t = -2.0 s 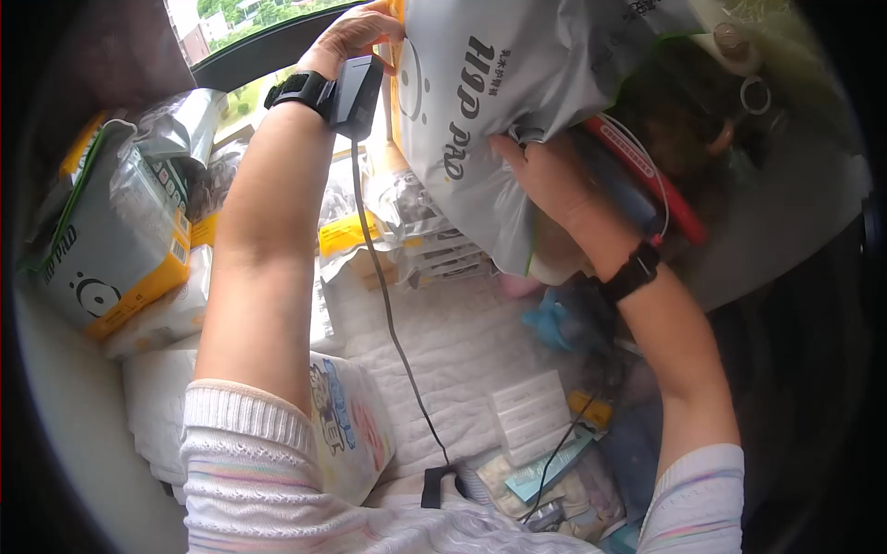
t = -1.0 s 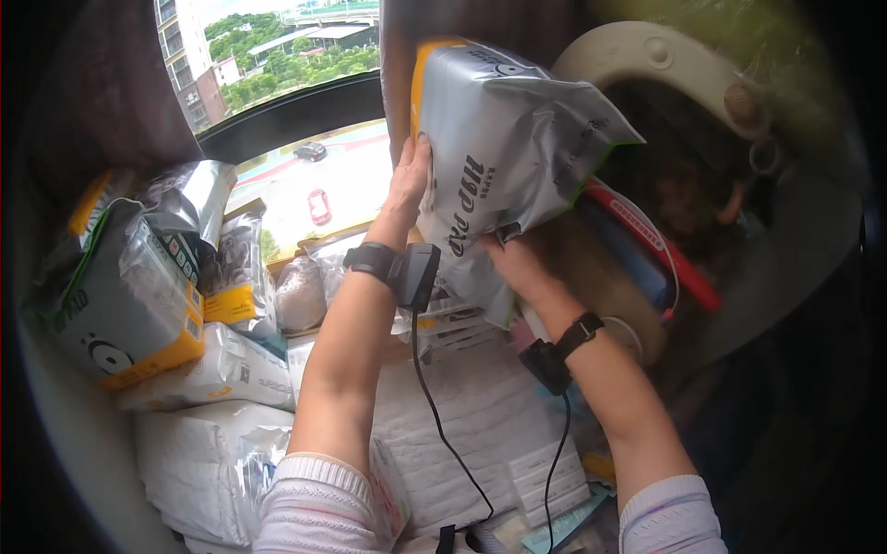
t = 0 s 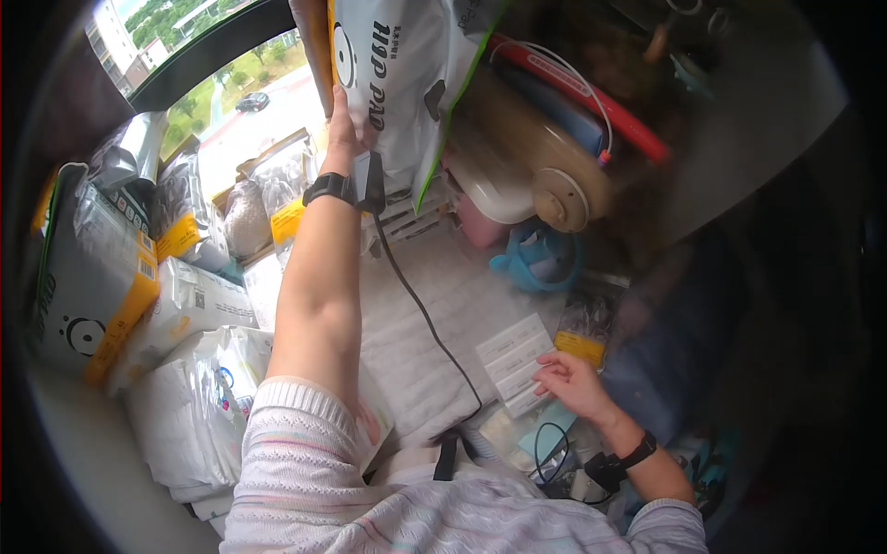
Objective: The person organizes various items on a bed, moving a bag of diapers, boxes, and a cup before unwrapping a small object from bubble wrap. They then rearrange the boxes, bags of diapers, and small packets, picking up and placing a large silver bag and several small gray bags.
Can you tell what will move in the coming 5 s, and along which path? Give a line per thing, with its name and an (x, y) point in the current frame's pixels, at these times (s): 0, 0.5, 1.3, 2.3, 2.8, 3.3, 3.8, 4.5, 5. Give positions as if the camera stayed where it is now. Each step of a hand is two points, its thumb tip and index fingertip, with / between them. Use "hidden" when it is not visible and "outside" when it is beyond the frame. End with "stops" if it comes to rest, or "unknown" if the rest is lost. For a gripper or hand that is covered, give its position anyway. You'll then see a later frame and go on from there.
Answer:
large silver Hip Pad bag: (405, 76) (410, 102) stops
beige diaper packet: (528, 470) (528, 470) (624, 486) (677, 467) (658, 398) (375, 200) (295, 167) (289, 166) (316, 220)
left hand: (339, 81)/(364, 89) (501, 300)/(486, 281) (495, 370)/(467, 352) (613, 492)/(635, 449) (596, 392)/(595, 357) (326, 196)/(321, 192) (258, 155)/(258, 149) (281, 154)/(279, 164) (327, 203)/(316, 187)
right hand: (540, 376)/(537, 362) (584, 440)/(580, 431) (597, 500)/(598, 497) (633, 460)/(642, 457) (613, 418)/(628, 394) (592, 411)/(590, 401) (572, 398)/(570, 392) (597, 397)/(597, 391) (608, 415)/(606, 414)

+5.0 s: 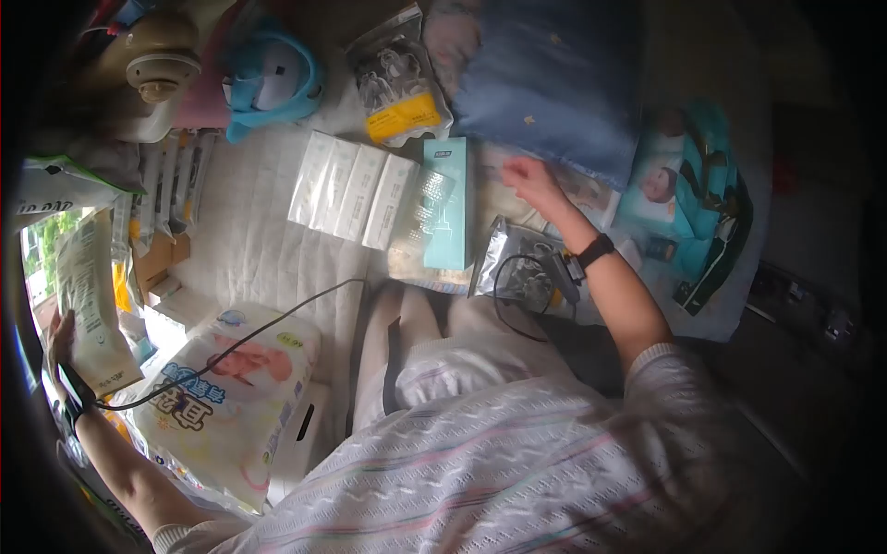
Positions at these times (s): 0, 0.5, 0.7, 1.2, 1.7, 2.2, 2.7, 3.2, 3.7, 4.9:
beige diaper packet: (91, 307) (276, 199) (270, 211) (262, 214) stops
small silver and yellow packet: (395, 80) (386, 76) (402, 48) (303, 167) (74, 320) (93, 268) (103, 258) (98, 250) hidden hidden
small silver and yellow packet: (520, 266) (520, 266) (520, 266) (520, 266) (520, 266) (520, 266) (520, 266) (520, 266) (517, 266) (61, 328)
left hand: (70, 314)/(74, 298) (240, 203)/(242, 177) (241, 220)/(242, 205) (261, 194)/(271, 174) (61, 326)/(68, 319) (81, 280)/(86, 280) (94, 284)/(96, 288) (76, 264)/(83, 274) (116, 235)/(112, 226) (64, 336)/(69, 316)
right hand: (501, 171)/(503, 169) (399, 95)/(407, 99) (430, 59)/(431, 68) (356, 212)/(349, 210) (353, 259)/(344, 250) (315, 240)/(310, 233) (346, 211)/(346, 204) (512, 229)/(512, 220) (540, 266)/(541, 230) (320, 255)/(304, 213)

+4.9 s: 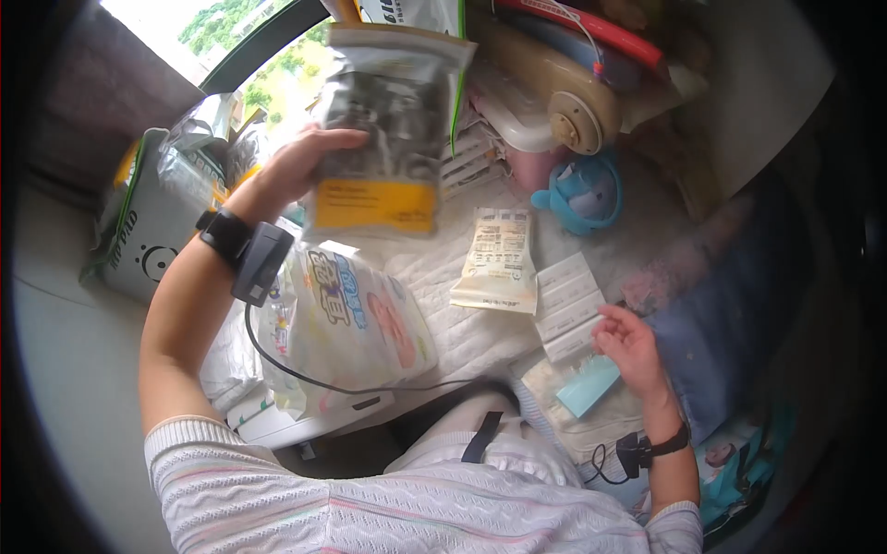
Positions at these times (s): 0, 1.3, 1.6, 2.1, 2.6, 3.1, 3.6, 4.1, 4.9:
beige diaper packet: (499, 260) (499, 260) (499, 260) (495, 252) (480, 233) (451, 196) (430, 216) (420, 187) (406, 169)
small silver and yellow packet: hidden (339, 126) (339, 126) (339, 126) (310, 104) (312, 124) (314, 135) (314, 131) (319, 126)
small silver and yellow packet: (385, 136) (356, 93) (359, 105) (351, 96) stops
left hand: (360, 137)/(374, 137) (322, 95)/(312, 111) (326, 126)/(316, 132) (318, 119)/(308, 126) (330, 100)/(326, 113) (333, 135)/(330, 145) (322, 145)/(326, 150) (319, 142)/(322, 147) (328, 138)/(326, 147)
right hand: (601, 338)/(601, 308) (548, 291)/(543, 281) (552, 295)/(549, 287) (515, 272)/(520, 265) (526, 248)/(512, 238) (499, 202)/(480, 187) (482, 214)/(462, 204) (467, 187)/(448, 175) (446, 167)/(428, 155)

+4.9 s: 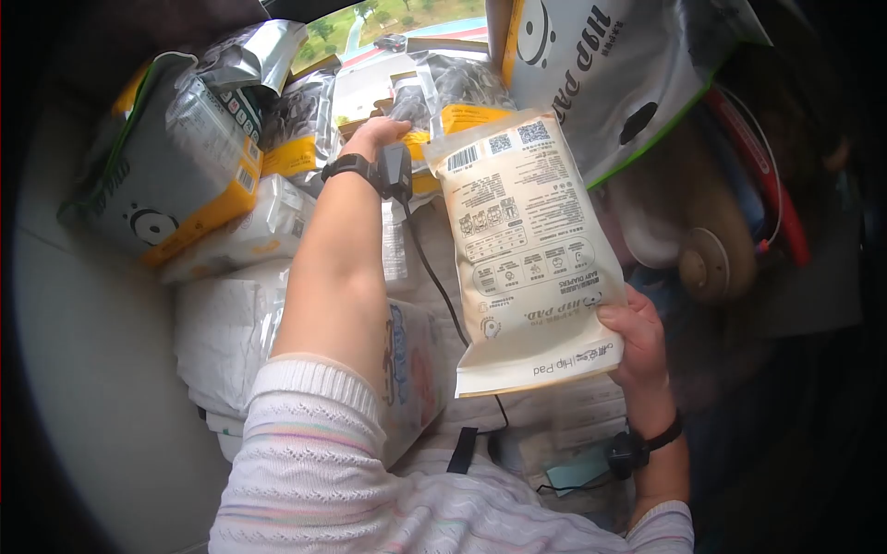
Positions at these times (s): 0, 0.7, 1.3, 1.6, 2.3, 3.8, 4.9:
beige diaper packet: (529, 252) (474, 83) (425, 80) (462, 5) (506, 136) hidden (483, 108)
small silver and yellow packet: (410, 114) (409, 131) (408, 150) stops
white tissue multipack: (582, 413) (582, 413) (582, 413) (582, 413) (582, 413) (591, 391) (588, 336)
left hand: (410, 126)/(401, 132) (440, 66)/(424, 94) (419, 52)/(415, 47) (470, 42)/(452, 18) (513, 120)/(519, 77) (524, 451)/(580, 380) (367, 515)/(374, 513)
right hand: (605, 311)/(583, 275) (523, 118)/(512, 118) (530, 169)/(532, 154) (552, 276)/(545, 260) (615, 430)/(609, 413) (611, 432)/(614, 433) (625, 347)/(629, 347)

